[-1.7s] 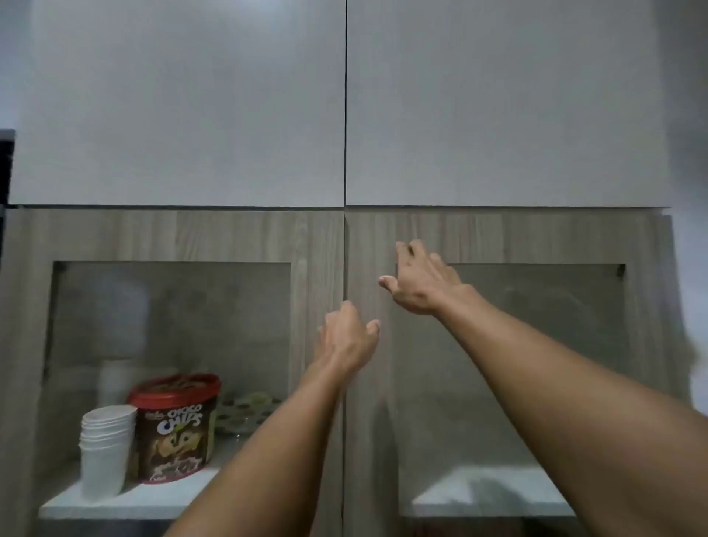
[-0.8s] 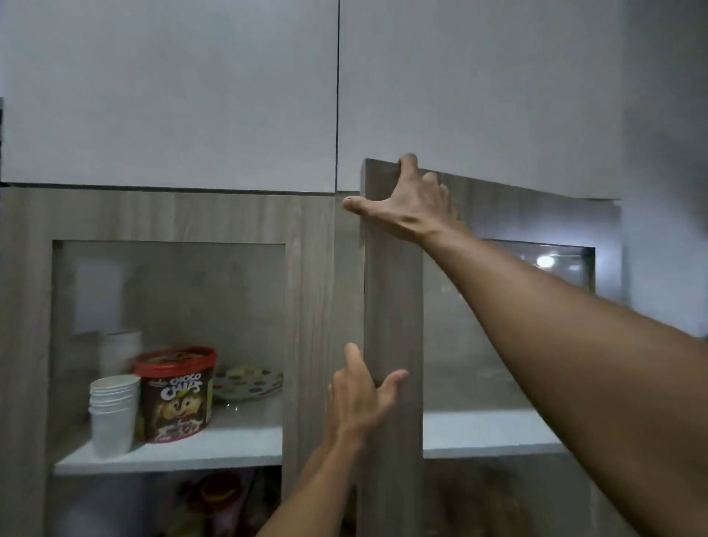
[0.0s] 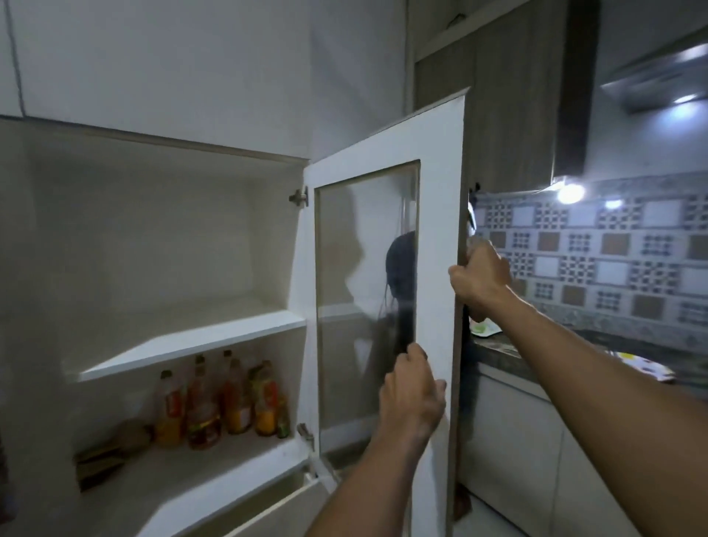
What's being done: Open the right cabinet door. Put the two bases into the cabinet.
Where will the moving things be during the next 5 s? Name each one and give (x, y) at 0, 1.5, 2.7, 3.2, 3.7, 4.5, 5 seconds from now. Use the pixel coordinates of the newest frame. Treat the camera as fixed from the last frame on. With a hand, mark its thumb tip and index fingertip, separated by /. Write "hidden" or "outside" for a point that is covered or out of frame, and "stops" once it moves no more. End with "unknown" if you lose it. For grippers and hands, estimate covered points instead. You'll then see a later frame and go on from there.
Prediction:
glass-paneled cabinet door: (378, 321) hidden hidden hidden (361, 292) stops
round black kettle base: hidden outside outside outside (152, 325) (180, 318) (180, 314)
round black kettle base: hidden outside outside (40, 459) (239, 307) (226, 309) (228, 302)
left hand: (446, 373)/(427, 350) outside outside outside (179, 351)/(142, 308) (192, 327)/(166, 302) (183, 323)/(159, 312)
right hand: (452, 271)/(460, 265) outside outside (14, 529)/(39, 450) (223, 336)/(238, 299) (214, 319)/(227, 304) (211, 319)/(217, 298)

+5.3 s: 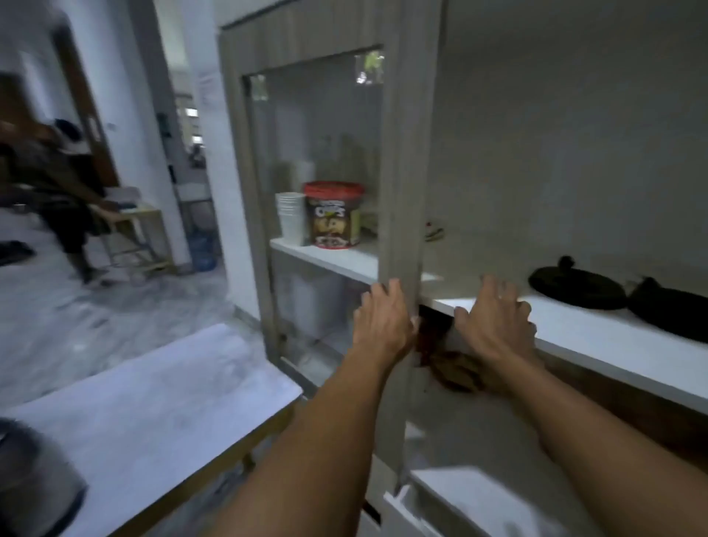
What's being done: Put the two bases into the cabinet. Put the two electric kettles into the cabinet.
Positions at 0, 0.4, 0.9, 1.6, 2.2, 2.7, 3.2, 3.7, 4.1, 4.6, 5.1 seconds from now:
steel electric kettle: outside outside outside outside (425, 302) (578, 211) (576, 231) (584, 234) (577, 241) (573, 240) (577, 236)
steel electric kettle: (33, 482) (33, 482) outside (99, 533) outside outside (707, 253) (704, 257) (707, 262) (703, 264) (695, 253)
left hand: (419, 317)/(397, 291) outside outside outside (398, 200)/(391, 236) (599, 157)/(581, 175) (582, 189)/(568, 204) (615, 204)/(602, 209) (592, 211)/(588, 215) (586, 262)/(570, 262) (583, 263)/(566, 266)
right hand: (461, 308)/(483, 283) (60, 437)/(108, 390) outside outside/(4, 515) outside outside outside outside outside (689, 274)/outside (654, 283)/(688, 287)

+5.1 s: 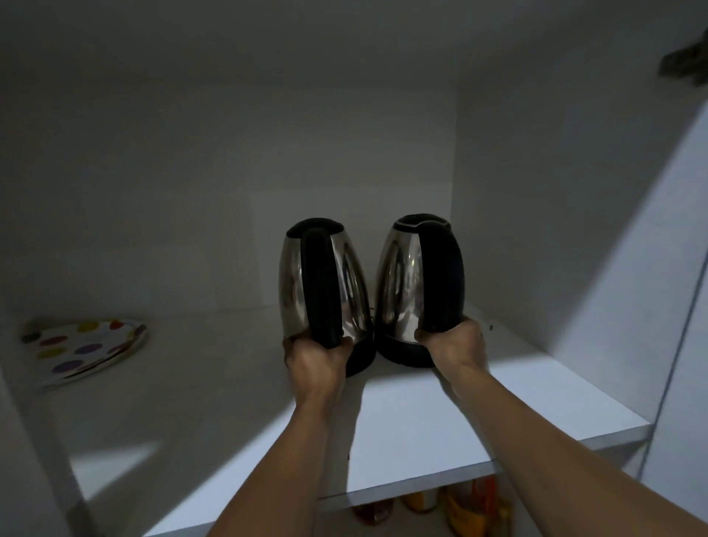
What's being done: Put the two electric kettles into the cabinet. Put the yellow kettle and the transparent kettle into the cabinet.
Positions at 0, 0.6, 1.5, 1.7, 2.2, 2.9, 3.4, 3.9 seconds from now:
steel electric kettle: (325, 296) (316, 273) stops
steel electric kettle: (419, 290) (388, 264) stops
left hand: (350, 335)/(333, 341) (338, 302)/(327, 307) (316, 367)/(287, 362) outside unknown
right hand: (410, 333)/(429, 324) (383, 295)/(399, 290) (389, 347)/(398, 332) (291, 508)/(303, 455) unknown

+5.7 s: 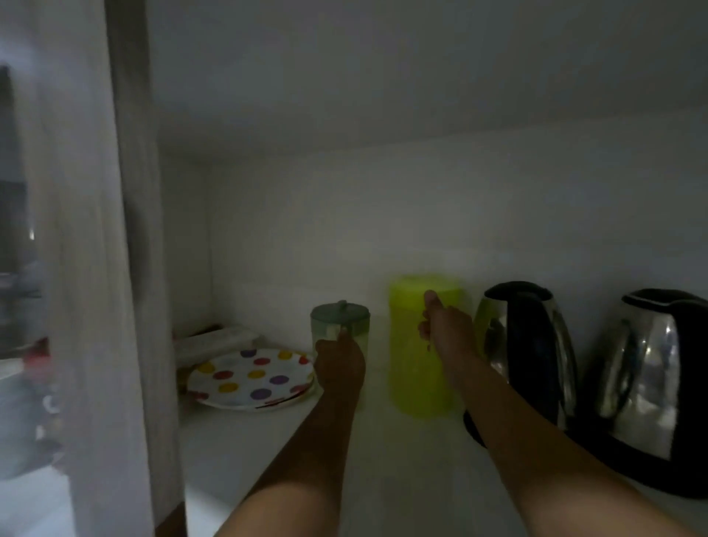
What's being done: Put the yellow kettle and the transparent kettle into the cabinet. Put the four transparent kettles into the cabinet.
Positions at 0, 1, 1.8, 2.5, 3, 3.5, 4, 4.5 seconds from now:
left hand: (342, 330)/(337, 347) (335, 433)/(326, 458) unknown
right hand: (427, 291)/(421, 315) (439, 481)/outside unknown

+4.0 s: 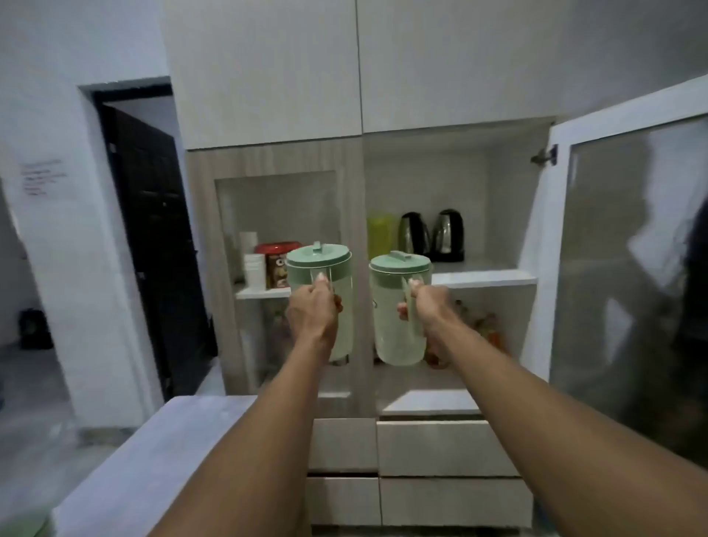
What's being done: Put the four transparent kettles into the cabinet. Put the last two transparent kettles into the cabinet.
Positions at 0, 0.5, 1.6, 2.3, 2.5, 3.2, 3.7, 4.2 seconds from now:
clear pitcher with green lid: (322, 301) (438, 247) (441, 241) stops
clear pitcher with green lid: (400, 308) (483, 252) (483, 240) stops
left hand: (321, 273)/(341, 295) (440, 229)/(449, 242) (437, 227)/(442, 233) (443, 238)/(439, 249) (438, 236)/(435, 245) (298, 295)/(288, 310) outside outside
right hand: (412, 280)/(401, 294) (492, 233)/(484, 242) (482, 228)/(476, 235) (489, 242)/(493, 255) (483, 236)/(481, 249) (347, 288)/(351, 312) (111, 472)/(147, 473) outside

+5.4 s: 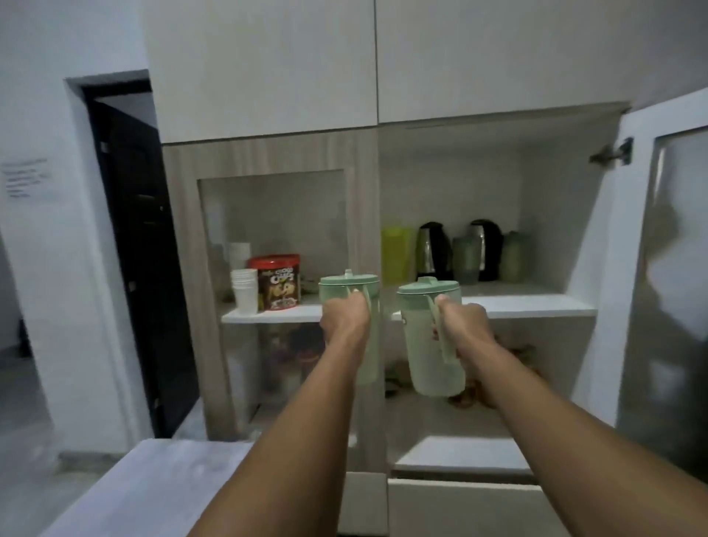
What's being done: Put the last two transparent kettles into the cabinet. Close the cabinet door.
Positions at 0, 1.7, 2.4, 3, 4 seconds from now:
clear pitcher with green lid: (351, 327) (379, 258) (374, 255) (378, 249) hidden
clear pitcher with green lid: (433, 337) (404, 261) (400, 260) (406, 255) hidden
left hand: (358, 294)/(355, 306) (378, 251)/(379, 253) (374, 249)/(372, 252) (387, 229)/(383, 235) outside
right hand: (439, 297)/(435, 315) (415, 242)/(410, 253) (410, 243)/(411, 251) (425, 232)/(428, 238) outside

